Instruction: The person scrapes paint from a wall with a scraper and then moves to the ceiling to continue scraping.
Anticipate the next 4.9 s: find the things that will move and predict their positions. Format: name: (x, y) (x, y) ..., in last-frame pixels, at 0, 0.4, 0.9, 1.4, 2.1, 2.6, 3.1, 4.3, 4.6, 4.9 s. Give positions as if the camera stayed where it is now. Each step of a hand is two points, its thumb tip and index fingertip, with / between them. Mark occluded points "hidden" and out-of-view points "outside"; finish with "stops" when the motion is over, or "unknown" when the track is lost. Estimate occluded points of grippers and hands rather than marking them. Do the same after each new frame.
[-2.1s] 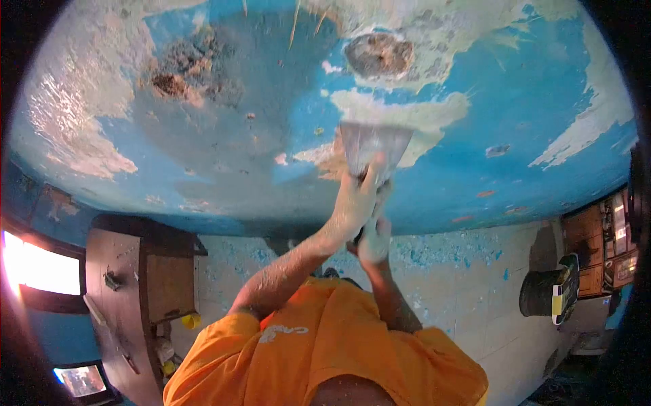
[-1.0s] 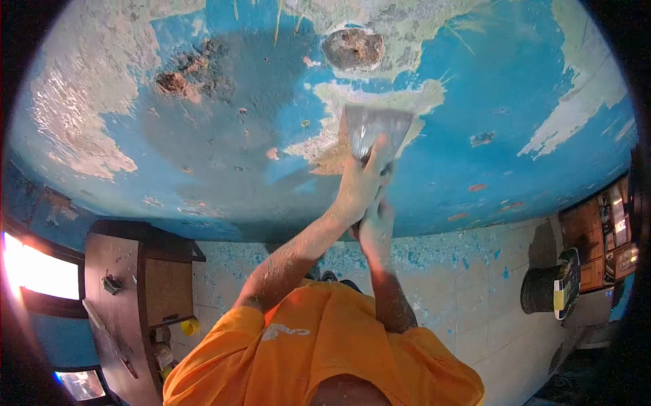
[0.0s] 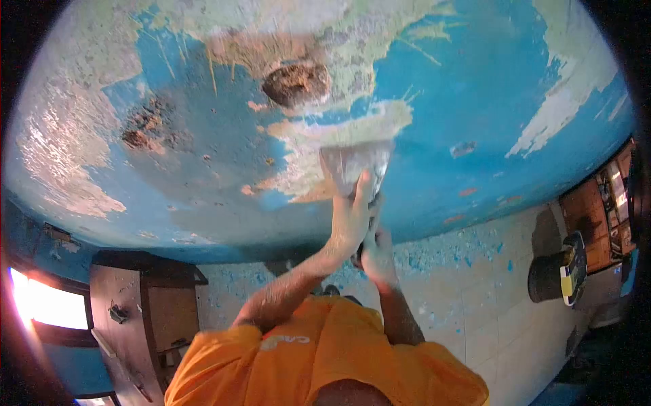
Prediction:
wide metal paint scraper: (359, 183) (364, 169) (390, 99) (346, 162) (322, 133) (310, 151) (341, 139) (345, 176) (354, 173) (358, 177)
left hand: (369, 161)/(378, 172) (379, 158)/(384, 182) (402, 112)/(402, 145) (361, 160)/(363, 171) (331, 131)/(332, 154) (330, 140)/(336, 164) (359, 136)/(358, 150) (365, 162)/(358, 156) (371, 160)/(363, 154) (372, 157)/(374, 166)
right hand: (372, 215)/(365, 215) (373, 208)/(360, 214) (377, 182)/(380, 172) (356, 219)/(351, 208) (307, 191)/(310, 182) (330, 201)/(322, 195) (350, 199)/(340, 190) (359, 213)/(357, 201) (368, 207)/(368, 195) (375, 211)/(377, 207)

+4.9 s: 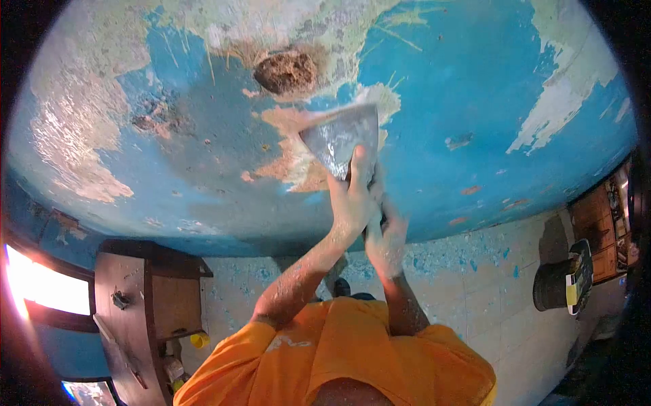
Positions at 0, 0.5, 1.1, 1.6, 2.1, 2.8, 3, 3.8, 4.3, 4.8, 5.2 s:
wide metal paint scraper: (348, 162) (342, 155) (341, 163) (350, 145) (338, 172) (333, 178) (329, 167) (344, 172) (311, 191) (305, 204) (309, 204)
left hand: (357, 141)/(363, 151) (351, 136)/(363, 150) (354, 136)/(365, 152) (356, 132)/(367, 146) (342, 152)/(357, 166) (333, 164)/(347, 183) (329, 145)/(341, 166) (335, 155)/(351, 175) (280, 178)/(318, 185) (286, 186)/(313, 205) (293, 187)/(319, 204)
right hand: (366, 198)/(369, 195) (363, 197)/(366, 194) (364, 195)/(369, 186) (368, 188)/(372, 185) (359, 200)/(366, 193) (345, 221)/(340, 220) (337, 200)/(335, 205) (348, 210)/(344, 214) (315, 219)/(320, 217) (311, 232)/(315, 241) (317, 231)/(317, 243)

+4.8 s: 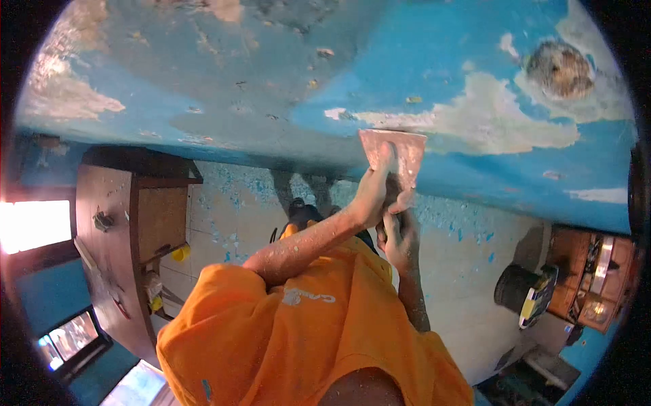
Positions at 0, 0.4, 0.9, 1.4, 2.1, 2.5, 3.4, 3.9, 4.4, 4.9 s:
wide metal paint scraper: (395, 168) (396, 169) (395, 163) (381, 159) (366, 147) (413, 167) (433, 158) (425, 160) (461, 139) (482, 140)
left hand: (382, 141)/(408, 176) (391, 145)/(413, 176) (373, 141)/(403, 159) (370, 137)/(397, 163) (361, 131)/(384, 150) (409, 145)/(412, 161) (447, 156)/(445, 161) (454, 160)/(446, 168) (473, 174)/(462, 167) (498, 163)/(482, 169)
right hand: (390, 204)/(387, 213) (393, 201)/(383, 211) (390, 192)/(387, 196) (386, 188)/(382, 198) (375, 185)/(370, 190) (395, 192)/(384, 196) (398, 183)/(407, 177) (394, 189)/(406, 172) (416, 174)/(427, 159) (420, 173)/(444, 150)

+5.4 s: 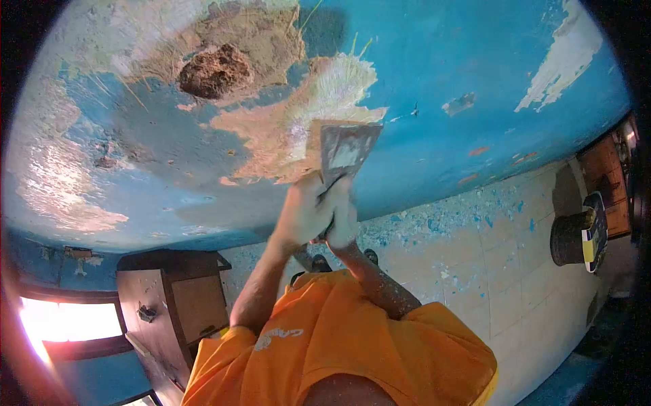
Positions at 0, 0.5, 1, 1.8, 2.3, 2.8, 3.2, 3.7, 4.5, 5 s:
wide metal paint scraper: (340, 162) (315, 165) (371, 145) (430, 125) (418, 140) (387, 145) (379, 142) (380, 151) (406, 137) (409, 138)
left hand: (346, 176)/(341, 174) (292, 213)/(278, 191) (315, 174)/(312, 162) (391, 168)/(379, 148) (400, 180)/(395, 159) (376, 175)/(372, 152) (363, 183)/(358, 161) (381, 193)/(375, 173) (387, 172)/(383, 151) (395, 174)/(389, 152)
right hand: (321, 196)/(322, 184) (302, 191)/(291, 194) (348, 169)/(334, 169) (418, 141)/(399, 139) (401, 164)/(390, 164) (346, 185)/(349, 170) (360, 165)/(349, 155) (365, 181)/(355, 176) (385, 152)/(373, 152) (387, 165)/(386, 155)

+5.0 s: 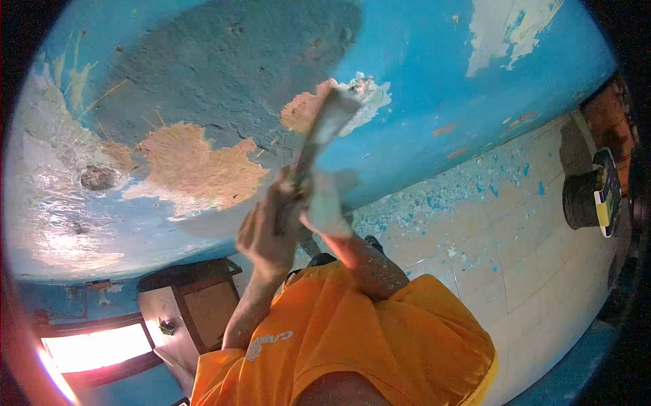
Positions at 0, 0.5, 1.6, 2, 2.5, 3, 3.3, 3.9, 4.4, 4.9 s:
wide metal paint scraper: (311, 150) (353, 129) (396, 129) (364, 155) (371, 168) (385, 132) (385, 146) (394, 143) (407, 128) (413, 121)
left hand: (298, 197)/(278, 178) (320, 181)/(307, 158) (361, 175)/(353, 147) (368, 204)/(348, 182) (388, 194)/(377, 180) (401, 176)/(385, 162) (401, 181)/(391, 165) (407, 171)/(400, 161) (414, 165)/(401, 155) (415, 155)/(410, 153)
right hand: (289, 188)/(293, 173) (310, 174)/(316, 165) (384, 139)/(370, 138) (363, 174)/(351, 181) (377, 174)/(371, 182) (396, 148)/(389, 159) (394, 150)/(386, 159) (396, 147)/(389, 161) (413, 133)/(405, 162) (414, 129)/(407, 145)

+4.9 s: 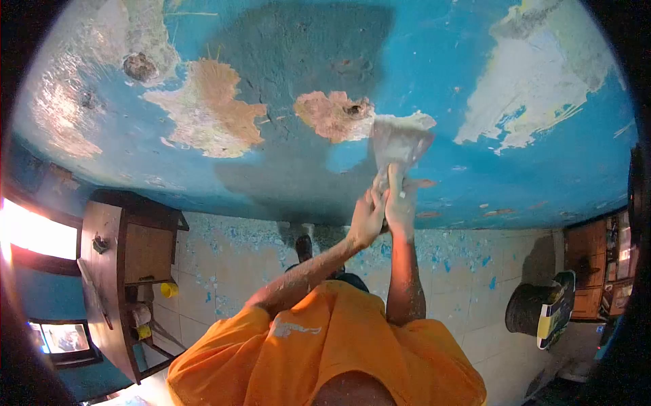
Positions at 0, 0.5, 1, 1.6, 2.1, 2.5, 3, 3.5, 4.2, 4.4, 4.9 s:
wide metal paint scraper: (395, 158) (397, 153) (406, 145) (408, 136) (397, 126) (414, 152) (417, 146) (402, 136) (405, 126) (402, 129) (427, 152)
left hand: (383, 185)/(380, 184) (386, 183)/(384, 186) (397, 183)/(392, 177) (392, 177)/(401, 175) (381, 172)/(387, 180) (398, 188)/(400, 200) (397, 181)/(399, 192) (389, 165)/(390, 168) (389, 161)/(393, 161) (389, 165)/(395, 167) (408, 183)/(413, 194)
right hand: (392, 164)/(380, 174) (394, 161)/(382, 182) (408, 149)/(388, 170) (404, 148)/(395, 172) (395, 129)/(375, 154) (411, 159)/(400, 179) (405, 151)/(395, 169) (386, 134)/(376, 152) (380, 127)/(374, 149) (378, 130)/(373, 155) (408, 155)/(399, 170)

